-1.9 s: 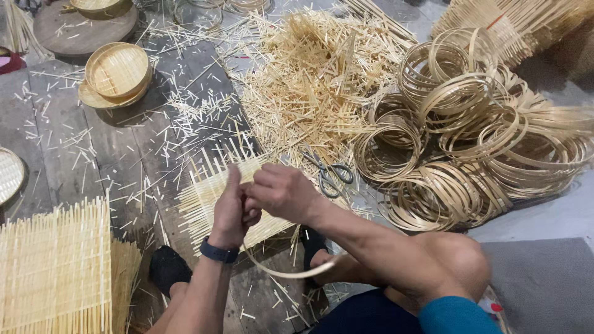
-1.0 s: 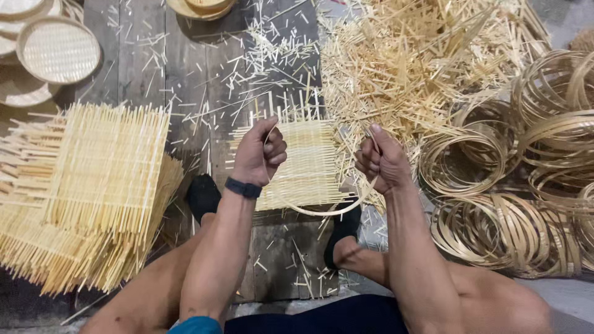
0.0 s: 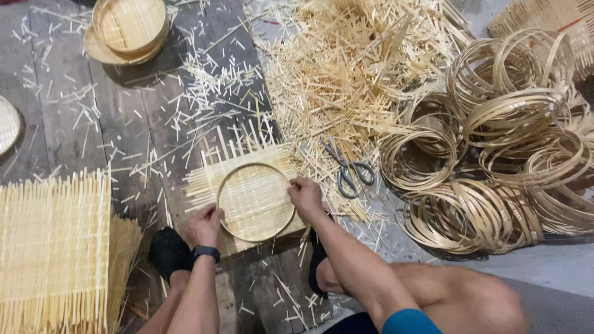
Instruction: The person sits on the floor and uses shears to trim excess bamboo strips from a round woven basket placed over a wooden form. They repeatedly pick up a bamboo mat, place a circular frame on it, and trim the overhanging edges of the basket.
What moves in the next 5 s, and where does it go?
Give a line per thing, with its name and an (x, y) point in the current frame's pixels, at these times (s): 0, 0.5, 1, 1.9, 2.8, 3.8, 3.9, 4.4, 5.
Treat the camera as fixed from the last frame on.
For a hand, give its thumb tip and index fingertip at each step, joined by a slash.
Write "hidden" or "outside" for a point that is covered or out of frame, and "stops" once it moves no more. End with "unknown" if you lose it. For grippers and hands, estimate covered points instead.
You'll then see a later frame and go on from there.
thin bamboo hoop: (256, 202) (255, 199) (255, 200) (252, 210) (256, 190) (246, 194) stops
woven bamboo mat: (251, 197) (251, 197) (251, 197) (251, 197) (254, 172) (249, 186) stops
left hand: (219, 208)/(212, 204) (217, 207)/(211, 206) (219, 208)/(213, 208) (217, 219)/(212, 215) (234, 159)/(234, 160) (228, 162)/(226, 170) (228, 162)/(226, 172) (229, 161)/(227, 170) (219, 162)/(220, 171)
right hand: (289, 188)/(291, 180) (289, 187)/(292, 180) (290, 188)/(292, 183) (287, 191)/(289, 187) (241, 221)/(237, 203) (254, 153)/(259, 166) (255, 153)/(263, 170) (250, 150)/(258, 163) (251, 146)/(257, 160)

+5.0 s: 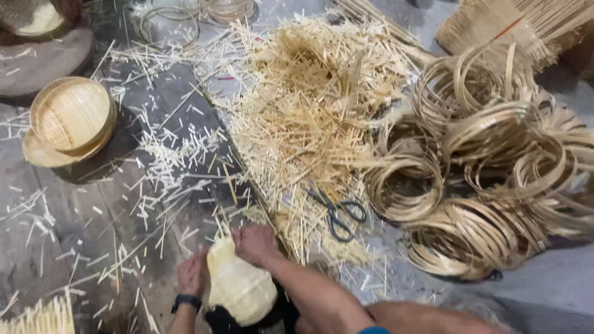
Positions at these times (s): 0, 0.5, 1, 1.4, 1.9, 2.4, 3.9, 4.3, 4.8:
thin bamboo hoop: (241, 280) (246, 251) (255, 303) (254, 294) (255, 284) (250, 289) (260, 299) (258, 302) (266, 295)
woven bamboo mat: (241, 280) (246, 251) (254, 302) (253, 294) (255, 284) (249, 288) (260, 297) (258, 301) (265, 293)
round wooden form: hidden hidden (254, 300) (255, 292) (257, 284) (256, 290) (267, 291) (266, 297) (271, 293)
large metal shears: (337, 212) (337, 212) (337, 212) (339, 222) (364, 249) (334, 229) (302, 253) stops
left hand: (203, 250)/(207, 256) (245, 288)/(234, 273) (246, 321)/(225, 309) (275, 290)/(232, 281) (279, 298)/(251, 262) (270, 312)/(241, 270) (283, 298)/(257, 269) (283, 313)/(267, 275) (288, 307)/(247, 283)
right hand: (233, 232)/(244, 242) (351, 214)/(364, 206) (338, 247)/(342, 230) (343, 242)/(351, 220) (366, 263)/(369, 255) (319, 269)/(321, 264) (313, 261)/(315, 244) stops

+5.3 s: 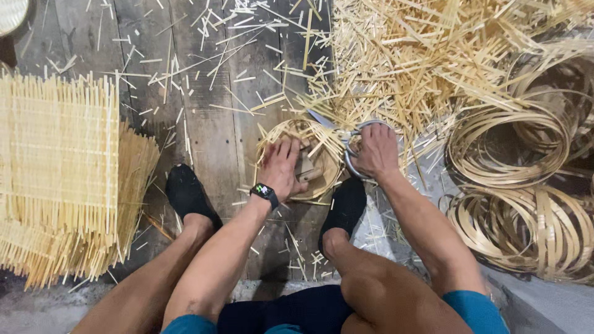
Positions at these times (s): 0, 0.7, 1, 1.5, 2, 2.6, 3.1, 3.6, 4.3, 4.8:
thin bamboo hoop: (300, 161) (296, 159) (299, 160) (297, 154) (297, 157) (296, 158) (294, 160) (293, 158) (274, 130) (277, 148)
woven bamboo mat: (300, 161) (296, 159) (299, 160) (297, 154) (297, 157) (296, 158) (294, 160) (293, 158) (274, 130) (277, 148)
round wooden form: (303, 163) (301, 159) (303, 161) (300, 156) (300, 159) (299, 159) (298, 163) (294, 162) (273, 129) (276, 150)
large metal shears: (345, 136) (358, 142) (353, 142) (359, 137) (356, 137) (354, 136) (351, 135) (349, 129) (435, 160) (423, 120)
bunch of bamboo trimmings: hidden hidden hidden (356, 156) (356, 156) (356, 156) (356, 156) (356, 156) (387, 141) (382, 90)
left hand: (305, 188)/(297, 136) (303, 181)/(286, 134) (291, 175)/(301, 137) (310, 180)/(294, 135) (310, 182)/(294, 130) (309, 183)/(289, 133) (295, 189)/(302, 141) (309, 190)/(298, 136) (298, 145)/(250, 113) (292, 164)/(246, 140)
right hand: (356, 152)/(368, 138) (369, 148)/(376, 142) (368, 146)/(373, 141) (369, 146)/(374, 140) (363, 155)/(369, 140) (359, 155)/(369, 140) (354, 152)/(367, 139) (345, 148)/(361, 131) (417, 176)/(421, 176) (398, 131)/(412, 129)

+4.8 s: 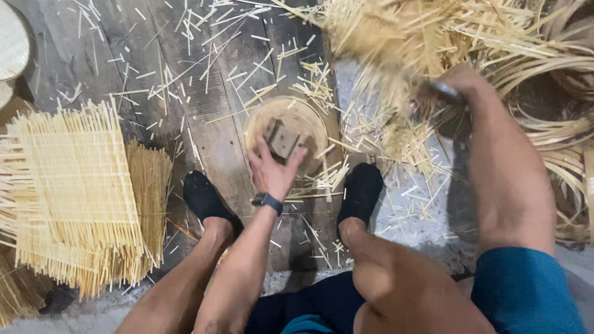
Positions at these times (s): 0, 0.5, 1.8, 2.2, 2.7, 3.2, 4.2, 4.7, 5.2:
thin bamboo hoop: (287, 137) (307, 149) (315, 154) (309, 138) (309, 146) (315, 125) (3, 47) stops
woven bamboo mat: (287, 137) (307, 149) (315, 154) (309, 138) (309, 146) (315, 125) (3, 47) stops
round wooden form: (286, 139) (305, 149) (306, 154) (302, 140) (302, 158) (306, 146) (344, 142) (283, 133) (294, 134)
large metal shears: (442, 89) (412, 88) stops
woven bamboo mat: (76, 178) (76, 178) (76, 178) (76, 178) (76, 178) (76, 178) (76, 178) (76, 178) (193, 112)
bunch of bamboo trimmings: (394, 60) (420, 42) stops
left hand: (304, 151)/(256, 133) (294, 117)/(285, 108) (275, 146)/(275, 144) (290, 170)/(293, 165) (282, 155)/(278, 142) (292, 136)/(291, 123) (324, 126)/(329, 133) (204, 133)/(171, 117) (237, 152)/(234, 134)
right hand: (420, 102)/(438, 99) (387, 118)/(397, 108) (346, 150)/(346, 147) (335, 154)/(338, 161) (323, 189)/(343, 122) (312, 165)/(337, 117) (376, 153)/(370, 126) (332, 146)/(329, 152) (379, 126)/(361, 130)

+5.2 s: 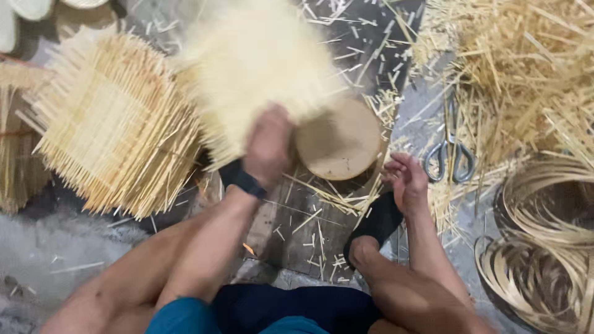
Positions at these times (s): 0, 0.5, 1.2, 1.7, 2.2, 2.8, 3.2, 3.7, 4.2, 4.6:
woven bamboo mat: (260, 83) (333, 138) (335, 134) (329, 130) (340, 136) stops
woven bamboo mat: (255, 46) (395, 43) stops
thin bamboo hoop: hidden hidden hidden hidden hidden outside (568, 278) (391, 261) (370, 191) (358, 153)
left hand: (277, 137)/(283, 118) (304, 155)/(289, 135) (305, 154)/(292, 115) (319, 171)/(339, 143) (320, 180)/(337, 146) (322, 178)/(338, 141) (423, 147)/(422, 122) (363, 117)/(351, 170) (310, 113)/(313, 135) (294, 93)/(289, 120)
right hand: (412, 159)/(393, 157) (371, 153)/(376, 144) (368, 152)/(373, 146) (366, 152)/(372, 146) (564, 228)/(581, 230) outside outside (365, 170)/(380, 164) (491, 167)/(452, 172) (450, 156)/(431, 147)

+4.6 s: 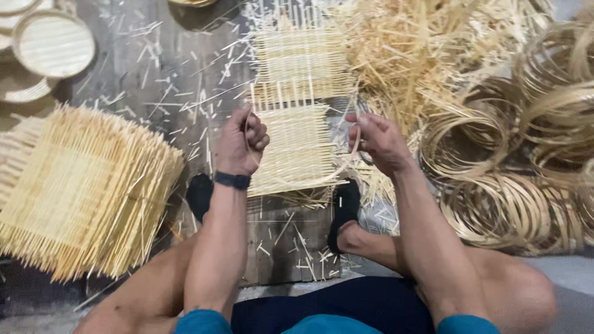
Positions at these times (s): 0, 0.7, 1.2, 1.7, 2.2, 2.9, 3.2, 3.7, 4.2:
woven bamboo mat: (290, 148) (290, 148) (290, 148) (290, 148) (290, 148) (301, 126) (302, 125) (304, 132) (298, 137)
thin bamboo hoop: (303, 137) (286, 151) (284, 147) (291, 153) (291, 152) (300, 140) (300, 138) (302, 140) (295, 141)
left hand: (245, 105)/(246, 125) (251, 154)/(247, 150) (252, 154)/(246, 152) (257, 156)/(250, 154) (257, 153)/(250, 150) (291, 107)/(291, 105) (291, 103)/(290, 106) (292, 101)/(289, 101) (289, 100)/(286, 104)
right hand: (360, 121)/(349, 122) (321, 144)/(324, 135) (318, 141)/(320, 133) (325, 146)/(327, 142) (328, 144)/(330, 138) (282, 178)/(283, 149) (284, 177)/(282, 147) (298, 124)/(298, 112) (302, 99)/(301, 104)

